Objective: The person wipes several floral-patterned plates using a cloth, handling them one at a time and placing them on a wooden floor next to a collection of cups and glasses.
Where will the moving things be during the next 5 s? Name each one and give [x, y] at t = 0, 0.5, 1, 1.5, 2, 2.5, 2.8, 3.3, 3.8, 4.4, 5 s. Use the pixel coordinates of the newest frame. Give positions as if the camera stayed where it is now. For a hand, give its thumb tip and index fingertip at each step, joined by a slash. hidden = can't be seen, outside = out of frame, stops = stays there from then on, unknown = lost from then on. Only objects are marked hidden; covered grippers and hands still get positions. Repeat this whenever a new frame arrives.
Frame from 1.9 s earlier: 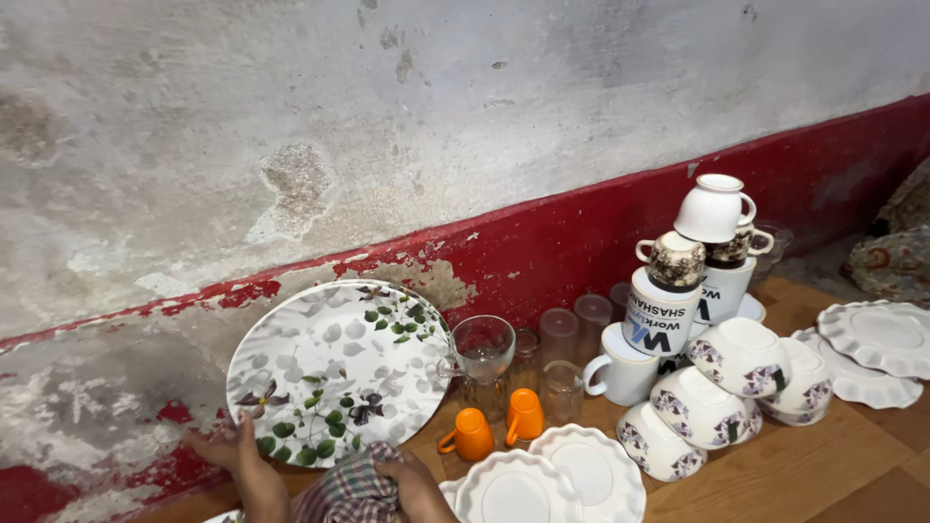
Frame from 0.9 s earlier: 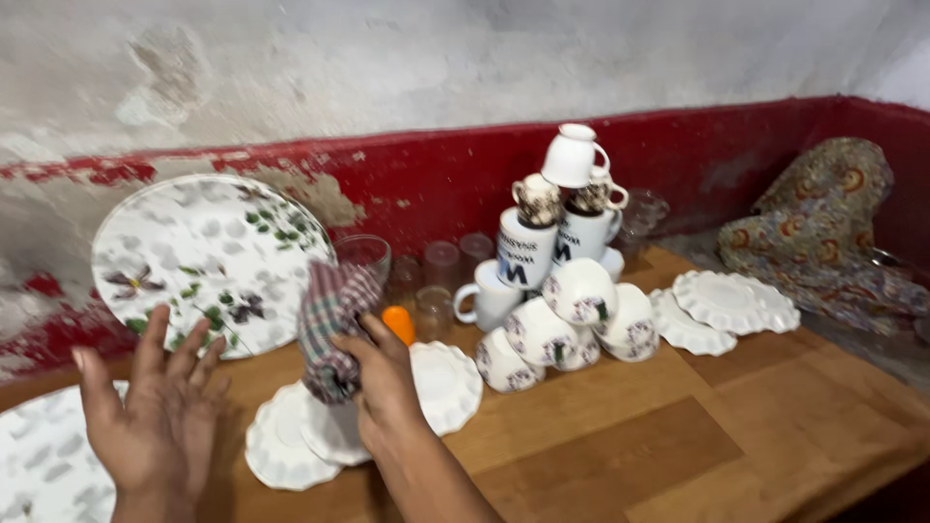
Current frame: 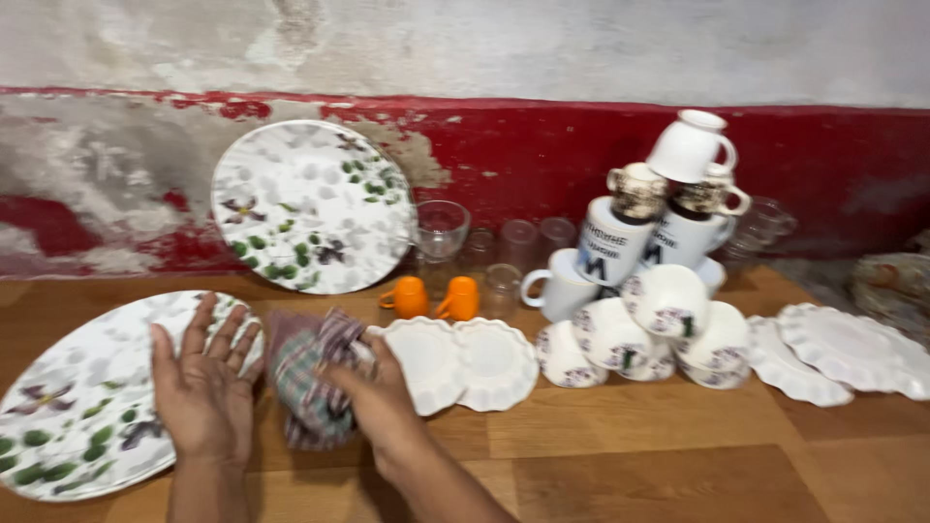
maroon checkered cloth: [315, 375] [219, 353] [184, 339] [180, 339] [182, 338] [185, 336] [185, 337] [193, 338] [189, 343] [185, 347] [59, 252]
large white floral plate: [124, 392] [124, 392] [124, 392] [124, 392] [124, 392] [124, 392] [130, 386] [127, 389] [120, 389] [109, 400] outside
left hand: [150, 333]/[218, 294] [110, 389]/[68, 387] [127, 399]/[44, 393] [100, 397]/[51, 400] [104, 397]/[62, 398] [102, 395]/[66, 395] [98, 394]/[66, 396] [105, 396]/[60, 397] [60, 376]/[15, 376] outside/[32, 415] outside
right hand: [326, 367]/[348, 335] [220, 370]/[248, 329] [181, 386]/[201, 335] [181, 385]/[201, 333] [203, 378]/[200, 335] [203, 379]/[205, 335] [204, 381]/[204, 335] [200, 381]/[212, 329] [201, 383]/[211, 339] [199, 383]/[209, 339] [108, 321]/[102, 246]

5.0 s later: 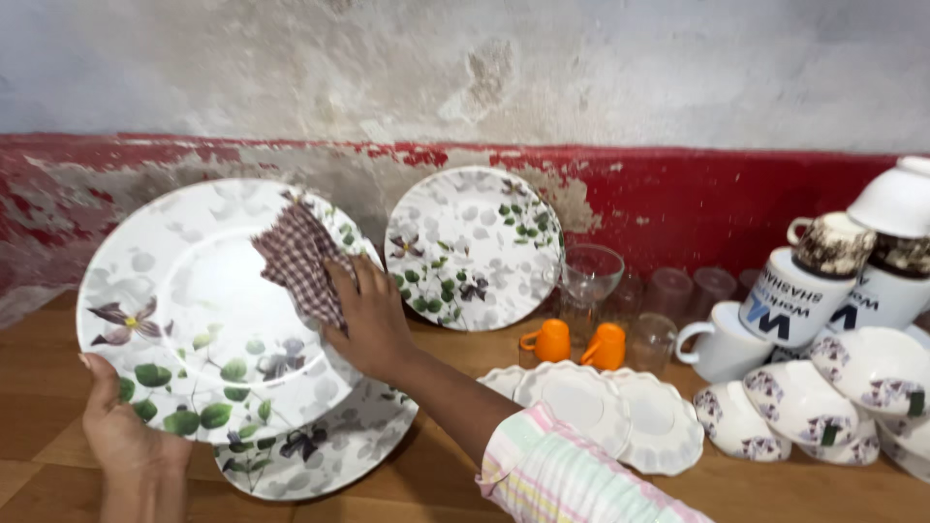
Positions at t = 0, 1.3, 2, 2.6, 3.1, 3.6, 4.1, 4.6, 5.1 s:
maroon checkered cloth: [302, 261] [90, 245] [303, 247] [110, 267] [127, 294] [257, 89] [153, 183] [116, 126] [227, 293]
large white floral plate: [230, 311] [195, 228] outside [86, 202] [165, 201] [151, 161] [136, 184] [146, 229] [175, 261]
left hand: [85, 354]/[130, 315] [37, 281]/[76, 273] outside outside outside/[35, 253] outside/[8, 181] outside outside/[29, 255] [26, 265]/[65, 266]
right hand: [324, 325]/[332, 260] [205, 268]/[171, 257] [326, 271]/[318, 226] [172, 358]/[114, 307] [192, 317]/[190, 310] [299, 170]/[298, 139] [246, 228]/[206, 199] [142, 175]/[155, 85] [231, 297]/[204, 253]

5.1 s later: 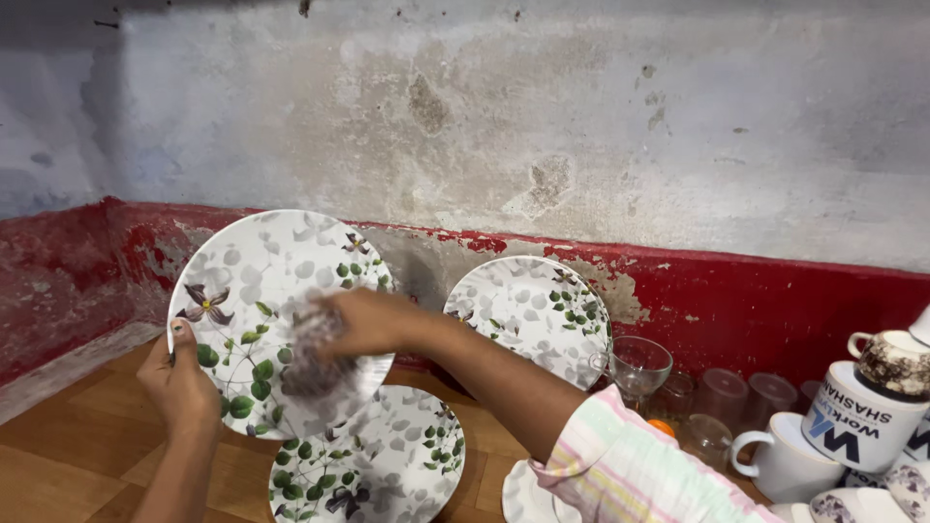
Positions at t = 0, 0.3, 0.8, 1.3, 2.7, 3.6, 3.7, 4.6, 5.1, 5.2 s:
maroon checkered cloth: [320, 353] [336, 313] [314, 254] [292, 187] [248, 312] [312, 263] [264, 287] [312, 191] [272, 310] [266, 276]
large white floral plate: [282, 323] [282, 303] [265, 309] [256, 267] [301, 295] [294, 244] [320, 249] [330, 284] [323, 294] [334, 301]
left hand: [181, 319]/[201, 320] [174, 304]/[200, 306] [158, 315]/[184, 316] [133, 297]/[164, 293] [175, 269]/[212, 278] [190, 260]/[204, 264] [218, 287]/[234, 281] [226, 293]/[231, 298] [224, 320]/[228, 313] [239, 320]/[235, 309]
right hand: [324, 357]/[306, 317] [360, 340]/[367, 340] [336, 299]/[339, 275] [292, 257]/[296, 205] [297, 376]/[279, 332] [342, 329]/[352, 278] [302, 350]/[303, 328] [342, 246]/[349, 236] [305, 364]/[319, 365] [312, 323]/[316, 319]

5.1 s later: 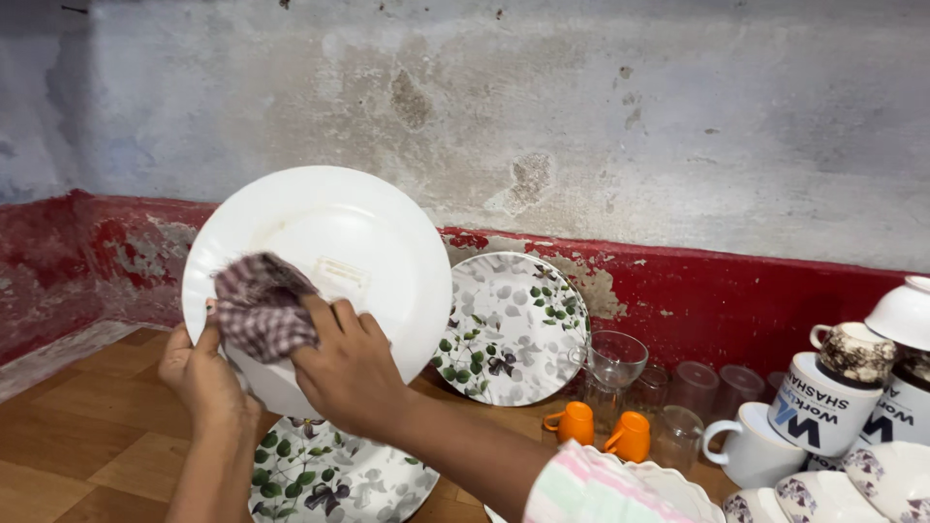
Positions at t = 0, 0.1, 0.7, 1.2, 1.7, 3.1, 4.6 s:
maroon checkered cloth: [264, 305] [260, 270] [314, 334] [381, 303] [497, 323] [409, 183] [327, 232]
large white floral plate: [317, 291] [327, 298] [303, 312] [306, 345] [266, 359] [295, 263] [287, 301]
left hand: [215, 314]/[219, 307] [230, 314]/[227, 303] [207, 357]/[216, 353] [219, 404]/[224, 399] [180, 422]/[188, 418] [195, 292]/[203, 293] [218, 285]/[209, 290]
right hand: [297, 360]/[311, 362] [305, 319]/[310, 316] [338, 393]/[347, 386] [397, 360]/[407, 355] [486, 353]/[507, 341] [401, 225]/[415, 192] [357, 295]/[354, 278]

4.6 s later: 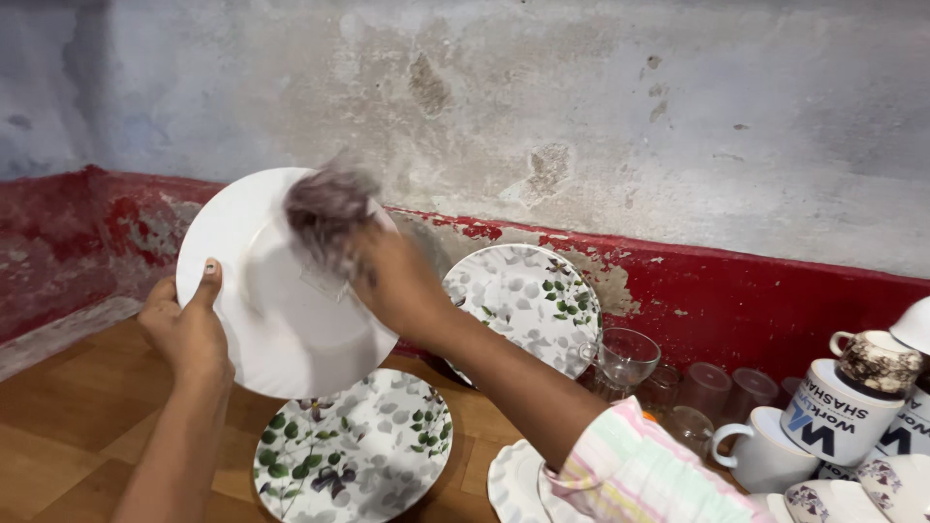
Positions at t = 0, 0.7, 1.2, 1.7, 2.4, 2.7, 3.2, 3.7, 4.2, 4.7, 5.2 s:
maroon checkered cloth: [331, 211] [385, 436] [350, 376] [315, 307] [499, 411] [483, 106] [368, 125] [421, 224] [428, 370] [440, 395] [440, 221]
large white floral plate: [288, 282] [289, 275] [311, 276] [322, 274] [314, 276] [319, 275] [322, 280] [328, 297] [318, 300] [298, 295] [360, 281]
left hand: [216, 265]/[207, 270] [210, 261]/[207, 267] [232, 260]/[228, 267] [240, 254]/[237, 262] [233, 260]/[224, 257] [235, 261]/[232, 264] [244, 256]/[236, 257] [257, 270]/[247, 273] [245, 273]/[238, 277] [222, 271]/[212, 272] [326, 281]/[313, 263]
right hand: [362, 277]/[359, 259] [384, 402]/[368, 408] [398, 383]/[360, 369] [371, 332]/[356, 312] [466, 376]/[460, 377] [449, 212]/[448, 170] [417, 219]/[392, 178] [465, 229]/[443, 203] [429, 323]/[420, 325] [443, 347]/[428, 344] [458, 226]/[431, 166]

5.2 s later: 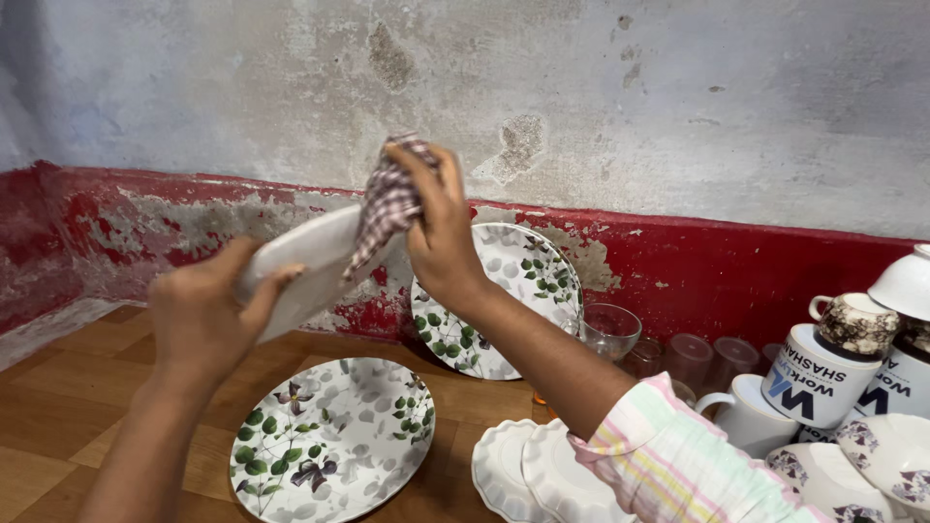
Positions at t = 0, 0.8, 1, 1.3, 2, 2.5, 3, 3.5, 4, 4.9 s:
maroon checkered cloth: [389, 200] [324, 299] [341, 316] [350, 357] [396, 380] [354, 368] [351, 391] [359, 402] stops
large white floral plate: [320, 269] [282, 298] [318, 309] [328, 332] [268, 270] [211, 336] [216, 384] [199, 280] [183, 140] [361, 247]
left hand: [285, 271]/[270, 252] [199, 301]/[145, 260] [205, 330]/[221, 324] [230, 354]/[256, 327] [166, 299]/[180, 280] [111, 402]/[109, 384] [114, 459]/[113, 474] [49, 310]/[77, 289] outside/[31, 72] [228, 266]/[256, 238]
right hand: [420, 206]/[385, 144] [370, 323]/[359, 310] [376, 354]/[362, 344] [406, 407]/[373, 392] [384, 356]/[382, 354] [386, 367]/[378, 342] [351, 399]/[362, 385] [333, 272]/[368, 263] [348, 102]/[352, 96] [492, 252]/[486, 223]

